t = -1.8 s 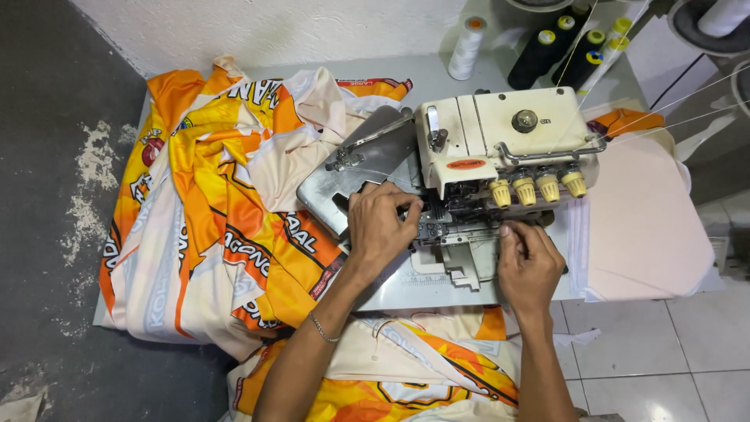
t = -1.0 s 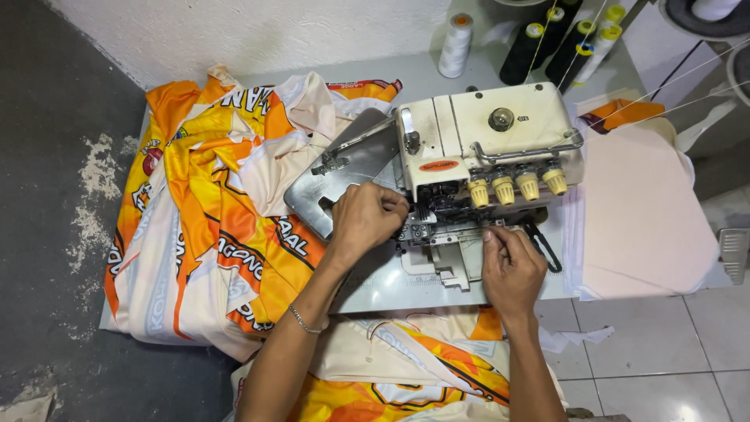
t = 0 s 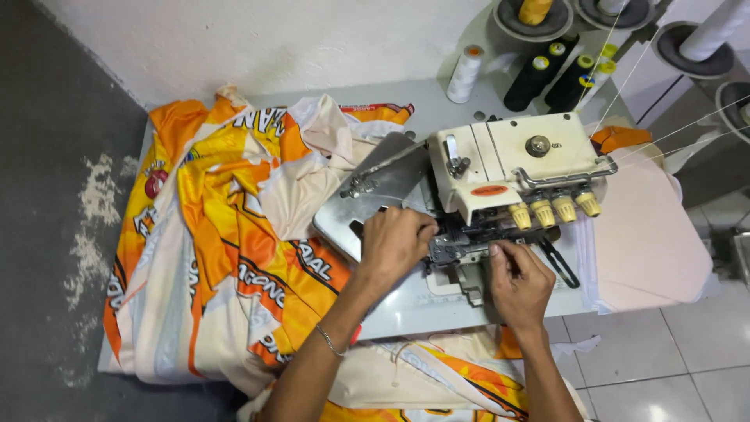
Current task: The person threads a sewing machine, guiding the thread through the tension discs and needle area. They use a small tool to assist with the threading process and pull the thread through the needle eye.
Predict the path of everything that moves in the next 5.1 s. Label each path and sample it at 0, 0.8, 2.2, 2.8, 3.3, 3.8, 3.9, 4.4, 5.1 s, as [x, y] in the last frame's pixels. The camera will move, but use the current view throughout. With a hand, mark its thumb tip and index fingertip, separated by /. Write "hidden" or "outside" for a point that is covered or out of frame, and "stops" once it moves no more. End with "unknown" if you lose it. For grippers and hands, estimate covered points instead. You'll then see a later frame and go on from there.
black metal tweezers: [560, 264] [560, 264] [565, 255] [467, 245] [488, 247] [495, 255] [521, 257] [564, 264] [564, 264]
white sewing thread: [437, 227] [439, 227] [442, 227] [443, 229] [458, 229] [454, 225] [447, 224] [477, 253] [473, 259]
left hand: [429, 232]/[435, 229] [435, 228]/[432, 231] [448, 229]/[444, 222] [444, 229]/[444, 225] [462, 230]/[454, 223] [460, 228]/[449, 219] [454, 231]/[443, 218] [480, 261]/[464, 242] [476, 262]/[477, 237]
right hand: [495, 245]/[493, 244] [482, 246]/[481, 242] [577, 272]/[583, 256] [489, 255]/[488, 246] [509, 261]/[512, 242] [524, 267]/[526, 250] [546, 268]/[547, 254] [529, 266]/[527, 250] [474, 253]/[469, 249]

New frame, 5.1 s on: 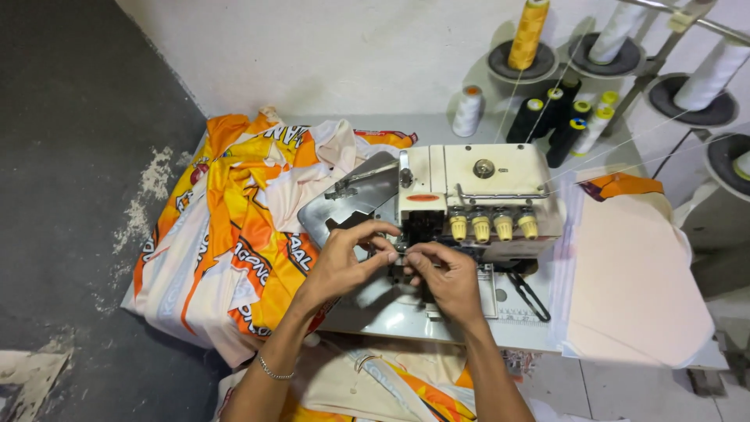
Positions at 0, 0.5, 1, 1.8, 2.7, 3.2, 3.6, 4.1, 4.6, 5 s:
white sewing thread: [401, 256] [414, 250] [405, 257] [383, 249] [417, 263] [417, 261] [416, 278] [433, 281] [419, 273] [423, 267]
left hand: [396, 255]/[399, 233] [398, 253]/[400, 247] [395, 254]/[397, 248] [378, 242]/[381, 245] [398, 276]/[397, 237] [418, 261]/[421, 251] [414, 284]/[419, 227] [431, 281]/[433, 222] [415, 275]/[423, 239] [416, 267]/[420, 259]
right hand: [409, 254]/[406, 250] [434, 249]/[421, 268] [419, 258]/[415, 261] [422, 314]/[420, 307] [426, 265]/[422, 260] [417, 267]/[409, 266] [423, 274]/[420, 254] [426, 291]/[431, 260] [424, 271]/[419, 269] [432, 258]/[425, 270]

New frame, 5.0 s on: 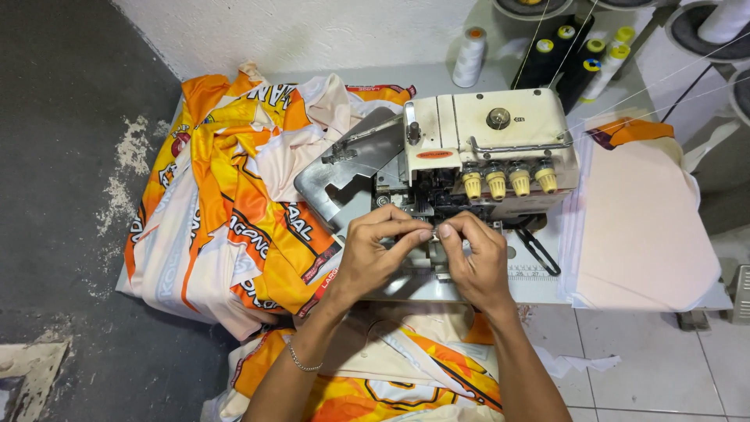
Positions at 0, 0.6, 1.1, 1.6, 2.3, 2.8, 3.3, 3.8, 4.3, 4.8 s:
white sewing thread: [435, 232] [405, 213] [399, 235] [392, 180] [400, 198] [400, 202] [406, 201] stops
left hand: [428, 232]/[433, 223] [395, 215]/[400, 210] [374, 243]/[377, 239] [378, 171]/[380, 167] [385, 198]/[390, 195] [388, 203]/[392, 202] [395, 203]/[400, 201] [407, 203]/[404, 204] [397, 201]/[397, 207] [404, 201]/[401, 213]
right hand: [444, 221]/[436, 235] [418, 218]/[413, 215] [424, 230]/[420, 228] [480, 237]/[474, 232] [483, 245]/[477, 242] [477, 247]/[473, 244] [478, 247]/[473, 244] [490, 243]/[485, 241] [555, 239]/[567, 235] [547, 243]/[557, 237]

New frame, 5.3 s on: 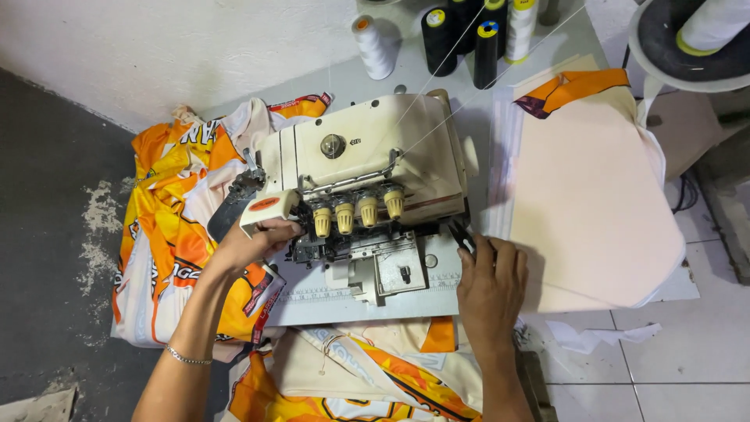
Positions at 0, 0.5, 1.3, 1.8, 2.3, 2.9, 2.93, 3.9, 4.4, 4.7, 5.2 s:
black metal tweezers: [462, 237] [457, 236] [408, 249] stops
white sewing thread: [300, 229] [271, 220] [271, 232] [264, 233] [244, 233] [257, 227] [258, 229] [285, 226] [288, 225] [291, 226] [296, 226]
left hand: [298, 232]/[299, 232] [275, 229]/[270, 235] [265, 241]/[272, 214] [232, 233]/[240, 230] [233, 235]/[242, 230] [236, 231]/[244, 227] [239, 231]/[247, 228] [270, 240]/[271, 235] [276, 236]/[276, 240] [281, 234]/[277, 240] [286, 230]/[286, 233]
right hand: [462, 249]/[475, 237] [453, 248]/[467, 238] [269, 227]/[270, 228] [291, 234]/[291, 240] [253, 236]/[248, 231] [275, 234]/[275, 238] [275, 235]/[275, 238] [322, 243]/[326, 238] [323, 245]/[329, 239] [329, 248]/[334, 242] [339, 252]/[343, 245]

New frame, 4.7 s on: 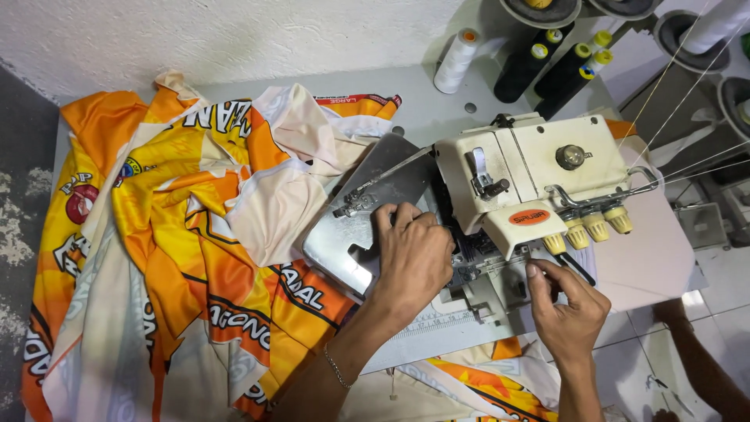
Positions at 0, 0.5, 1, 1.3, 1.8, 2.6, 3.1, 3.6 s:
black metal tweezers: [574, 267] [574, 267] [574, 267] [556, 258] [582, 261] [508, 262] [507, 262] [643, 214]
white sewing thread: [457, 245] [460, 246] [432, 242] [432, 240] [432, 246] [445, 247] [454, 246] [432, 244]
left hand: [444, 255]/[442, 263] [450, 250]/[450, 254] [430, 243]/[432, 241] [431, 243]/[434, 237] [432, 248]/[432, 243] [445, 248]/[448, 245] [453, 249]/[456, 244] [434, 245]/[432, 235]
right hand: [534, 269]/[534, 261] [538, 272]/[537, 265] [568, 262]/[581, 253] [559, 265]/[566, 251] [578, 271]/[577, 254] [521, 274]/[506, 267] [502, 275]/[502, 254] [635, 210]/[618, 207]

